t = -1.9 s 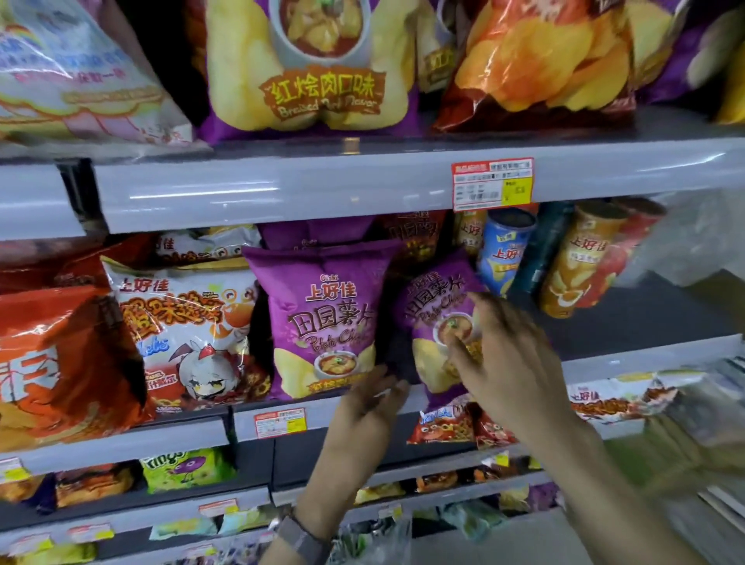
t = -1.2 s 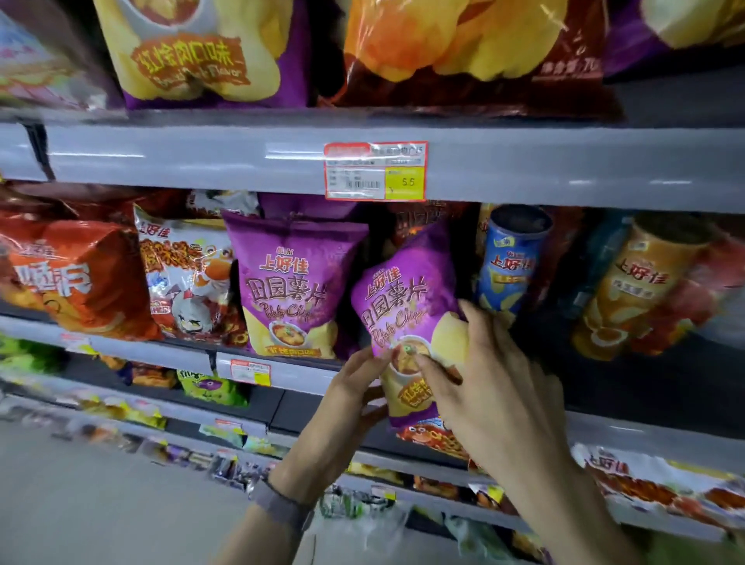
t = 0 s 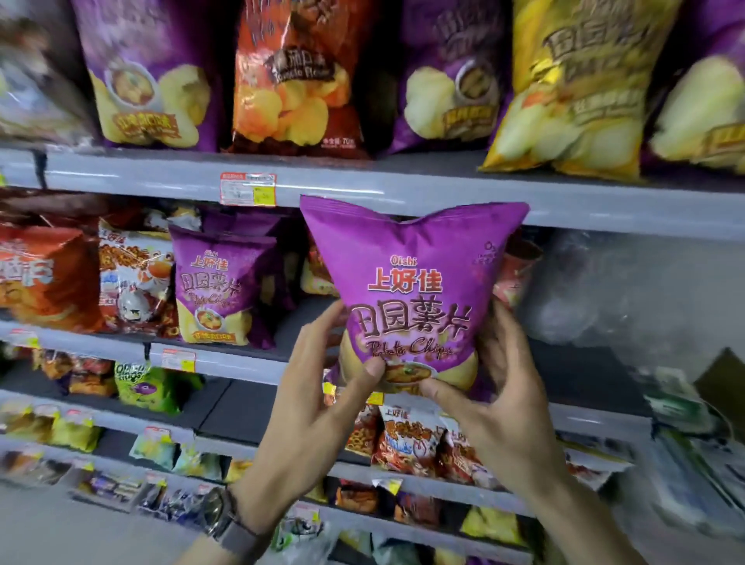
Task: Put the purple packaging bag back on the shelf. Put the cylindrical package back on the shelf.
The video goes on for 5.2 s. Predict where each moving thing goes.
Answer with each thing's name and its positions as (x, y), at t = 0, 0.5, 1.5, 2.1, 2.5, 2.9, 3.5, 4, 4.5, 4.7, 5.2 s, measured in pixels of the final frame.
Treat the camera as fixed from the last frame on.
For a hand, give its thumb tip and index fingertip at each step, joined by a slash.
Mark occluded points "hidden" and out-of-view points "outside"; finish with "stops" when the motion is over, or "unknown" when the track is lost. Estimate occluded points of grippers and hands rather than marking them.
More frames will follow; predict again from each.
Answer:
purple potato chip bag: (410, 301) (464, 77) (438, 45) (427, 59) (420, 128) stops
blue chip can: (378, 275) (378, 275) (378, 275) (378, 275) (378, 275) (378, 275) (368, 277) (319, 270) stops
orange-yellow chip can: (463, 292) (463, 292) (463, 292) (463, 292) (463, 292) (463, 292) (460, 288) (392, 283) (375, 279) stops
red chip can: (514, 270) (514, 270) (514, 270) (514, 270) (514, 270) (514, 270) (514, 270) (514, 270) (514, 270) (514, 270) (503, 289)
left hand: (375, 359)/(352, 299) (418, 91)/(386, 11) (400, 87)/(382, 15) (384, 135)/(359, 41) (352, 259)/(366, 233) (365, 333)/(368, 309) (379, 314)/(362, 297) (331, 307)/(308, 285) stops
right hand: (423, 385)/(476, 296) (516, 99)/(569, 36) (434, 98)/(504, 33) (442, 137)/(488, 66) (447, 241)/(462, 212) (432, 344)/(446, 325) (437, 324)/(468, 311) (373, 320)/(398, 306) (358, 313)/(386, 302) (368, 313)/(402, 298) (473, 326)/(503, 313)

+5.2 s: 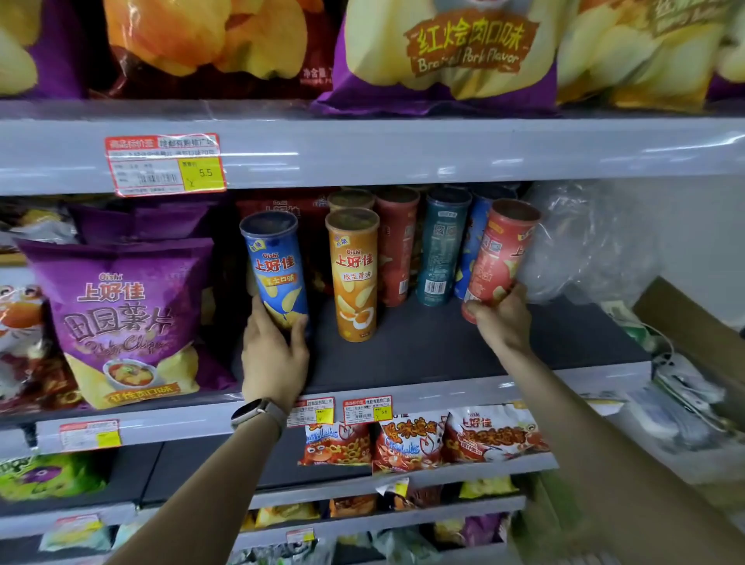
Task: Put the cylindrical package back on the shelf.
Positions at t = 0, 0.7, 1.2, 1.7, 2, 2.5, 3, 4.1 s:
blue chip can: (277, 271) (277, 272) (279, 270) (471, 291) (507, 276) (496, 261) stops
red chip can: (498, 260) (404, 264) (405, 268) (408, 262) (408, 262) (408, 262) (411, 264) (406, 271)
left hand: (301, 318)/(259, 296) (301, 319)/(260, 295) (303, 318)/(268, 289) (430, 352)/(412, 303) (438, 336)/(397, 292) (437, 333)/(399, 292) (375, 314)/(335, 289) (411, 424)/(410, 388)
right hand: (469, 305)/(497, 285) (378, 311)/(416, 288) (394, 334)/(426, 291) (423, 339)/(443, 316) (477, 312)/(497, 293) (478, 299)/(497, 277) (412, 326)/(427, 290) (445, 415)/(450, 403)

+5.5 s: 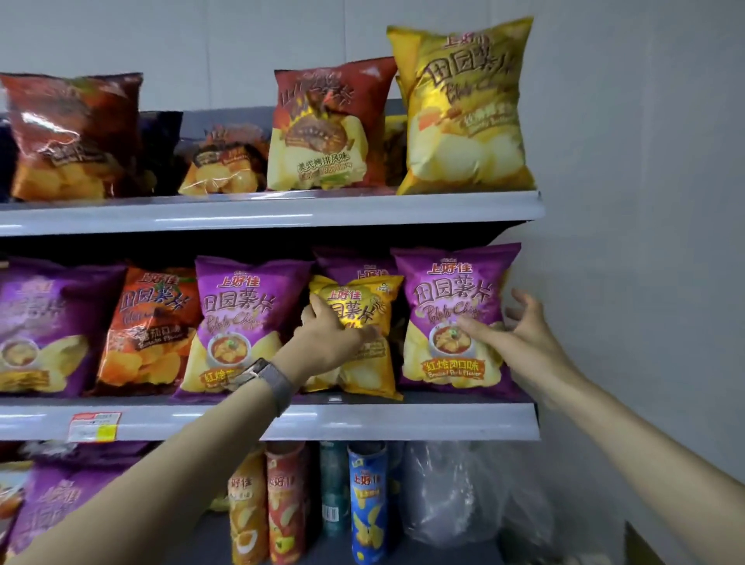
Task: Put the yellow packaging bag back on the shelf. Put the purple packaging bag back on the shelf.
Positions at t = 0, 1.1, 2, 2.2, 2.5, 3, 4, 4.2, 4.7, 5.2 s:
yellow honey butter chip bag: (355, 334) (322, 328) (443, 330) (479, 320) (479, 322) (466, 333) (491, 332) (491, 332) (491, 332) hidden
purple potato chip bag: (454, 318) (424, 313) (359, 317) stops
purple potato chip bag: (49, 326) (49, 326) (49, 326) (49, 326) (49, 326) (49, 326) (49, 326) (49, 326) (49, 326) outside
orange-red tomato chip bag: (151, 330) (151, 330) (151, 330) (151, 330) (151, 330) (151, 330) (151, 330) (151, 330) (151, 330) (175, 323)
left hand: (381, 324)/(313, 293) (329, 305)/(280, 272) (458, 318)/(402, 257) (516, 300)/(439, 250) (505, 325)/(444, 273) (479, 355)/(444, 311) (193, 375)/(190, 371) (119, 370)/(119, 358) (91, 359)/(85, 355) (15, 331)/outside
right hand: (451, 318)/(508, 286) (414, 316)/(436, 292) (471, 311)/(440, 313) (465, 342)/(477, 307) (491, 356)/(501, 328) (501, 364)/(506, 343) (249, 363)/(270, 333) (226, 351)/(271, 291) (189, 337)/(232, 288) (94, 338)/(190, 294)

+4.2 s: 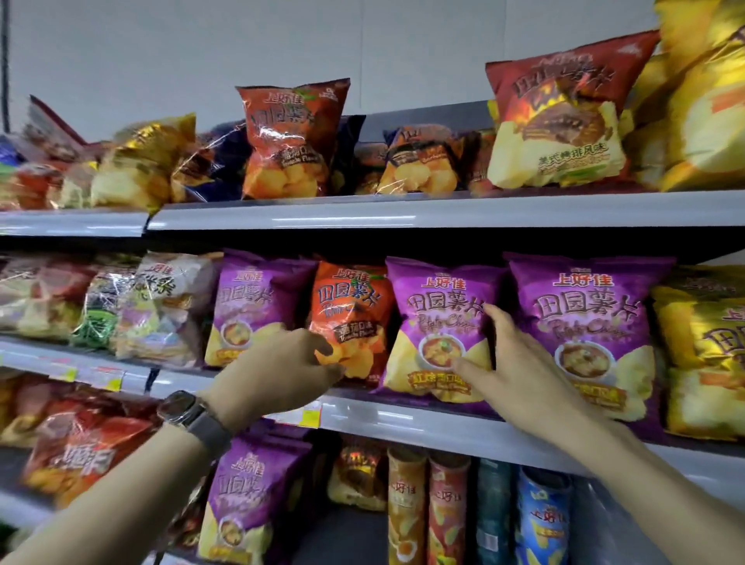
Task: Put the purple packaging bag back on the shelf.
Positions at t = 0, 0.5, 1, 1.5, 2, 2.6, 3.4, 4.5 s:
purple potato chip bag: (256, 305) (256, 305) (274, 313) (278, 311) (266, 301) (142, 330) (191, 326) (350, 311)
orange-red tomato chip bag: (352, 320) (352, 320) (337, 320) (342, 320) (333, 323) (251, 310) (265, 311) (247, 312)
left hand: (346, 364)/(333, 351) (307, 349)/(295, 343) (240, 315)/(218, 318) (266, 314)/(253, 316) (242, 299)/(207, 278) (108, 329)/(73, 319) (150, 326)/(125, 318) (324, 312)/(293, 308)
right hand: (451, 357)/(486, 297) (412, 339)/(446, 291) (311, 329)/(379, 293) (328, 311)/(395, 301) (307, 307)/(380, 292) (221, 306)/(303, 284) (215, 317)/(298, 278) (324, 353)/(365, 306)

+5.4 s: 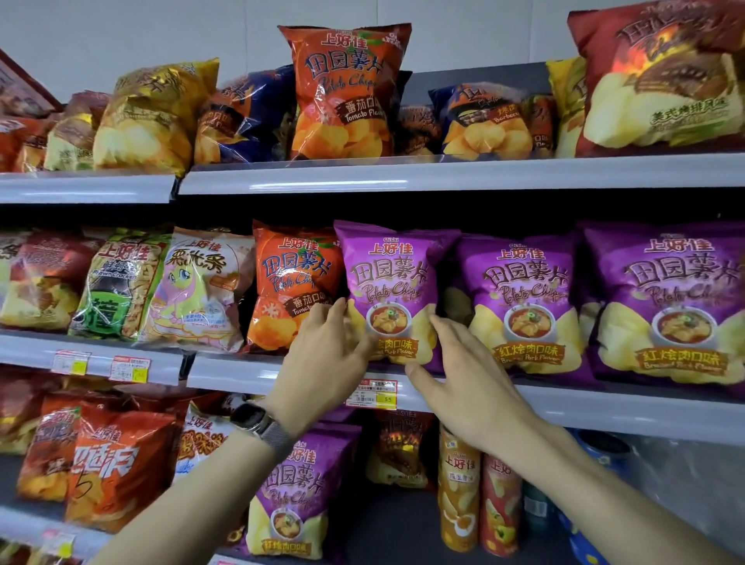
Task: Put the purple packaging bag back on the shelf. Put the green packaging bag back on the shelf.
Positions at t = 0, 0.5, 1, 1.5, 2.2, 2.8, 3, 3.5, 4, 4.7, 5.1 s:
green prawn cracker bag: (119, 287) (119, 287) (119, 287) (119, 287) (117, 285) (86, 269) (47, 271) outside (17, 288) (187, 272) (201, 285)
white pony corn stick bag: (200, 290) (200, 290) (200, 290) (200, 290) (190, 287) (184, 273) (173, 269) (139, 278) (151, 284) (112, 284) (112, 284)
left hand: (377, 329)/(345, 295) (314, 390)/(293, 375) (130, 444)/(110, 418) (79, 326)/(69, 291) (122, 271)/(119, 278) (89, 251)/(82, 248) (45, 252)/(36, 251) outside outside (153, 252)/(159, 252) (165, 287)/(169, 267)
right hand: (408, 358)/(431, 301) (338, 381)/(353, 374) (203, 399)/(221, 383) (167, 306)/(193, 275) (158, 291)/(217, 271) (164, 279)/(214, 244) (137, 277)/(210, 248) (115, 286)/(182, 256) (111, 273)/(179, 257) (166, 287)/(215, 254) (180, 306)/(225, 270)

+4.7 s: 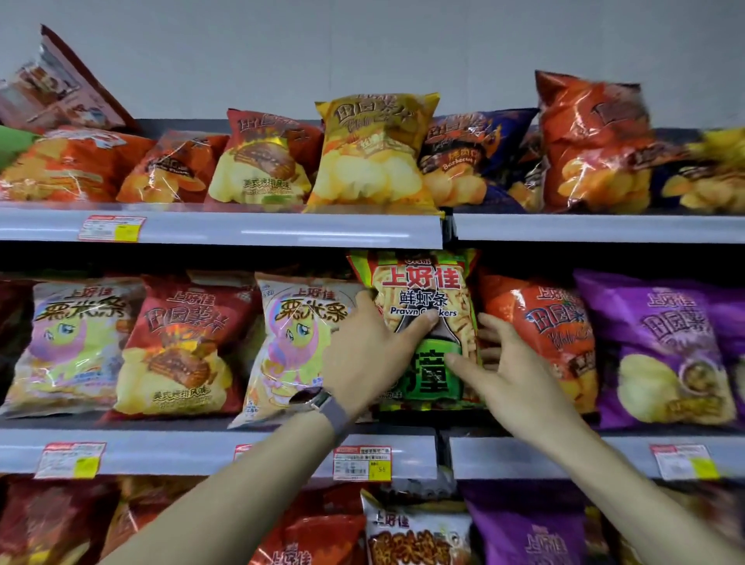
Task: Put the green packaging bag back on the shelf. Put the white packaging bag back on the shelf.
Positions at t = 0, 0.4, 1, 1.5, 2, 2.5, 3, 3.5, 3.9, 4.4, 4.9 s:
green prawn cracker bag: (421, 330) (420, 344) (422, 351) (423, 352) (423, 352) (423, 352) (423, 352) (423, 352) (423, 352) hidden hidden
white pony corn stick bag: (72, 346) (72, 346) (72, 346) (72, 346) (72, 346) (72, 346) (66, 345) (64, 329) outside outside outside
dark red steak chip bag: (180, 347) (180, 347) (180, 347) (180, 347) (180, 347) (180, 347) (164, 344) (185, 324) (158, 337) (67, 342) (79, 345)
left hand: (440, 310)/(385, 306) (429, 352)/(391, 324) (403, 364)/(374, 318) (393, 374)/(379, 342) (192, 424)/(191, 400) (19, 390)/(18, 362) (67, 346)/(59, 344) (76, 328)/(69, 316) outside outside outside
right hand: (444, 353)/(474, 308) (440, 374)/(471, 326) (447, 379)/(470, 331) (454, 365)/(462, 344) (224, 416)/(252, 385) (136, 371)/(221, 323) (144, 350)/(207, 321) (179, 318)/(229, 294) (151, 332)/(214, 303) (55, 340)/(135, 312) (56, 334)/(124, 326)

